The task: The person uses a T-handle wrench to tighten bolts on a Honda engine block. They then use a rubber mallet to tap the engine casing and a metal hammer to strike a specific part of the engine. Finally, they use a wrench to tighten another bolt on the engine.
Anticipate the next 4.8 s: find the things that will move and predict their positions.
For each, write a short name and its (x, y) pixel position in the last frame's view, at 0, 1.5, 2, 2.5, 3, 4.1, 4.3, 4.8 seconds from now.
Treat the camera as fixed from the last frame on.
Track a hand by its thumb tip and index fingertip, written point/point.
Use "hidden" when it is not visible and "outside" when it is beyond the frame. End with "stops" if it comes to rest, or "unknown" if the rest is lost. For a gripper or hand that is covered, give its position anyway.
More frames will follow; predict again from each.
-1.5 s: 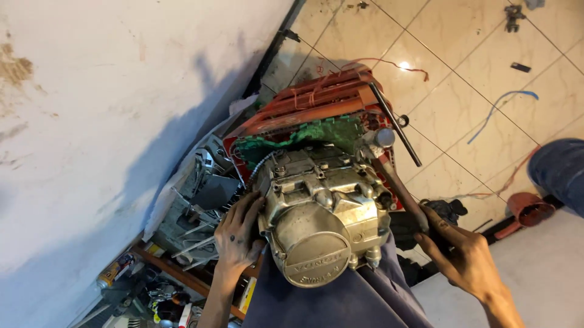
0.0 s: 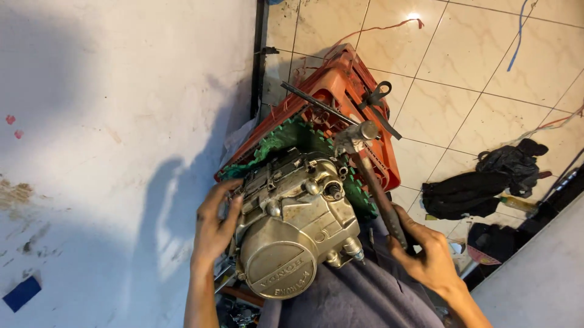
claw hammer: (381, 197) (368, 190) (366, 178) (387, 159) (405, 132) stops
Honda engine block: (294, 223) (304, 231) (299, 223) (305, 220) (310, 204) (312, 193) (316, 193) (316, 192)
left hand: (235, 194)/(235, 180) (317, 155)/(322, 139) (304, 164)/(308, 157) (302, 163)/(309, 149) (304, 152)/(310, 137) (317, 135)/(315, 125) (316, 132)/(317, 124) (315, 126)/(317, 121)
right hand: (392, 244)/(397, 206) (394, 243)/(391, 199) (411, 211)/(386, 172) (468, 166)/(441, 157) (554, 110)/(536, 134) (543, 102)/(526, 152) (543, 84)/(531, 140) (541, 102)/(531, 152)

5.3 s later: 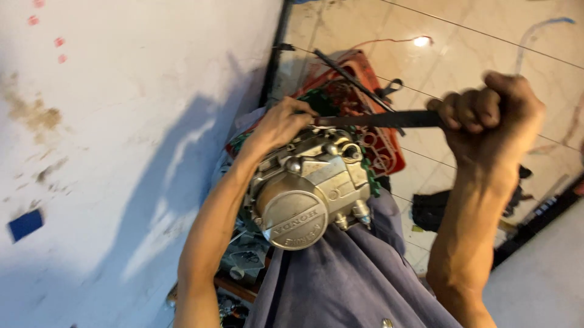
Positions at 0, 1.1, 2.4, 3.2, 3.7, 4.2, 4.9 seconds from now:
claw hammer: (392, 119) (391, 133) (401, 134) (392, 133) (394, 131) (374, 149) (278, 155)
Honda engine block: (308, 185) (307, 189) (307, 191) (308, 192) (311, 189) (283, 177) (283, 177)
left hand: (309, 120)/(313, 117) (314, 126)/(319, 122) (331, 118)/(313, 130) (326, 109)/(308, 128) (329, 110)/(312, 125) (300, 97)/(300, 93) (211, 143)/(211, 125)
right hand: (499, 89)/(498, 136) (505, 100)/(505, 146) (553, 155)/(532, 163) (528, 101)/(510, 151) (523, 110)/(519, 143) (444, 209)/(446, 196) (326, 169)/(319, 161)

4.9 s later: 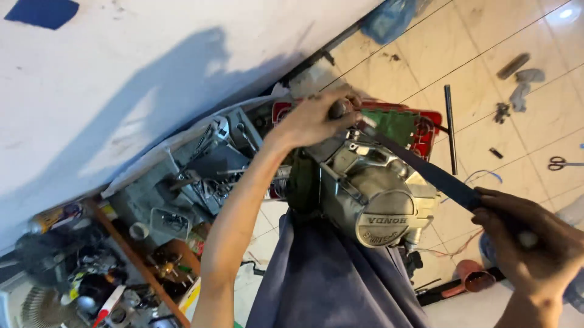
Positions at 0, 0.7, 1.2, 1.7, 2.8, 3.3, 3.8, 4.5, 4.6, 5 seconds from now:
claw hammer: (424, 170) (381, 177) (377, 175) (350, 180) (331, 180) (340, 173) (368, 158) (377, 91) (391, 84) (370, 69)
Honda engine block: (370, 187) (370, 187) (370, 187) (370, 187) (370, 187) (370, 187) (370, 187) (370, 187) (370, 187) (348, 168)
left hand: (359, 119)/(360, 102) (344, 121)/(344, 99) (346, 124)/(346, 109) (343, 128)/(346, 113) (325, 126)/(330, 108) (332, 123)/(337, 106) (340, 112)/(329, 92) (298, 89)/(304, 96) (285, 94)/(294, 97) (319, 225)/(293, 189)
right hand: (485, 208)/(490, 199) (429, 270)/(423, 251) (417, 267)/(417, 252) (367, 258)/(378, 248) (297, 303)/(312, 288) (330, 271)/(352, 271) (417, 250)/(435, 242) (406, 85)/(399, 73) (412, 88)/(408, 72) (375, 80)/(384, 67)

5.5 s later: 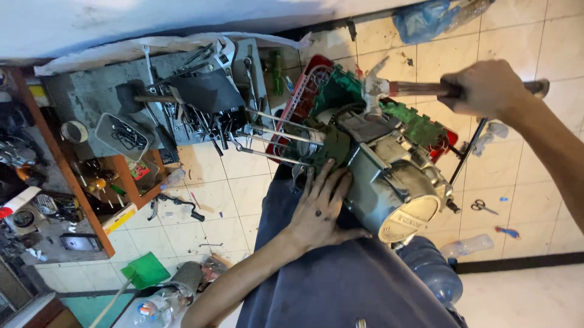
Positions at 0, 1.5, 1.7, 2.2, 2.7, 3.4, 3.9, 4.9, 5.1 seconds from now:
claw hammer: (438, 89) (431, 109) (430, 109) (436, 106) (434, 103) (431, 148) (411, 151) (395, 144) (395, 144)
Honda engine block: (383, 175) (382, 181) (382, 180) (383, 181) (383, 176) (387, 183) (391, 186) (372, 184) (368, 184)
left hand: (366, 240)/(346, 175) (365, 240)/(348, 178) (363, 234)/(350, 178) (361, 232)/(350, 177) (361, 231)/(351, 178) (388, 201)/(380, 154) (389, 216)/(394, 157) (412, 217)/(399, 172) (403, 210)/(389, 168)
right hand: (443, 103)/(447, 93) (437, 116)/(438, 106) (439, 112)/(443, 105) (443, 112)/(449, 103) (441, 116)/(450, 107) (438, 166)/(444, 157) (431, 183)/(438, 165) (447, 211)/(450, 198) (445, 210)/(446, 197)

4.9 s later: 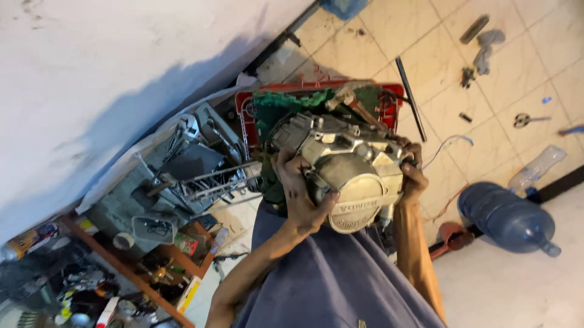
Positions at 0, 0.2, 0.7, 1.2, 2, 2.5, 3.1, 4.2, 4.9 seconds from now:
Honda engine block: (342, 170) (339, 170) (342, 169) (334, 173) (334, 183) (323, 170) (344, 183) (360, 185) (357, 189)
left hand: (336, 194)/(310, 159) (332, 191)/(305, 158) (310, 188)/(293, 161) (295, 221)/(291, 214) (300, 223)/(294, 225) (318, 220)/(319, 214) (319, 230)/(301, 229) (322, 223)/(303, 186) (349, 215)/(308, 182)
right hand: (405, 167)/(406, 153) (404, 167)/(403, 153) (408, 186)/(407, 174) (370, 222)/(377, 223) (366, 222)/(370, 214) (365, 202)/(367, 194) (388, 210)/(399, 184) (414, 198)/(419, 171) (401, 167)/(398, 149)

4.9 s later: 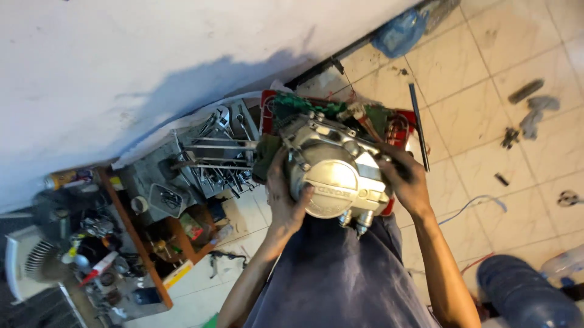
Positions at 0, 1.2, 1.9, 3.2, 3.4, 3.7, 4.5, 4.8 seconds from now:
Honda engine block: (330, 170) (307, 158) (314, 172) (310, 165) (311, 173) (307, 175) (313, 171) (314, 164)
black T-handle wrench: (419, 127) (419, 127) (419, 127) (419, 127) (419, 127) (419, 127) (410, 123) (418, 111)
left hand: (312, 185)/(283, 149) (277, 200)/(271, 188) (269, 200)/(263, 183) (353, 224)/(338, 210) (354, 228)/(339, 215) (343, 220)/(336, 220) (344, 226)/(337, 221) (345, 225)/(335, 218)
right hand: (381, 162)/(383, 145) (375, 169)/(383, 166) (373, 178)/(376, 159) (364, 167)/(364, 147) (352, 182)/(347, 146) (336, 190)/(323, 153) (387, 115)/(387, 107) (402, 138)/(411, 128)

